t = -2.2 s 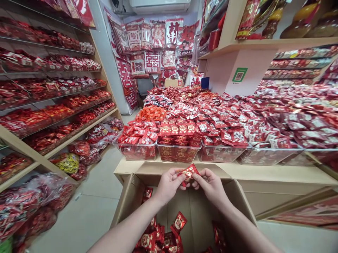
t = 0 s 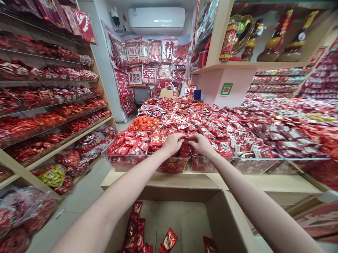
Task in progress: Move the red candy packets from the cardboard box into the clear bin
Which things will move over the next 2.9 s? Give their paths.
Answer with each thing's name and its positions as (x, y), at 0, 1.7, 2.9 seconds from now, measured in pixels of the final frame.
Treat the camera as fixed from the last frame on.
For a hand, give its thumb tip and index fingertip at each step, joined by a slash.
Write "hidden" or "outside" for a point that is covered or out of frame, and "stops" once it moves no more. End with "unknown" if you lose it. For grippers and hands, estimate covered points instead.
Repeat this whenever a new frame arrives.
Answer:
red candy packet: (185, 141) (184, 148) (184, 148)
red candy packet: (210, 245) hidden (175, 198)
left hand: (183, 140)/(187, 136) (171, 251)/(177, 239) (177, 203)/(174, 196)
right hand: (190, 142)/(189, 141) (184, 241)/(198, 246) (183, 201)/(184, 202)

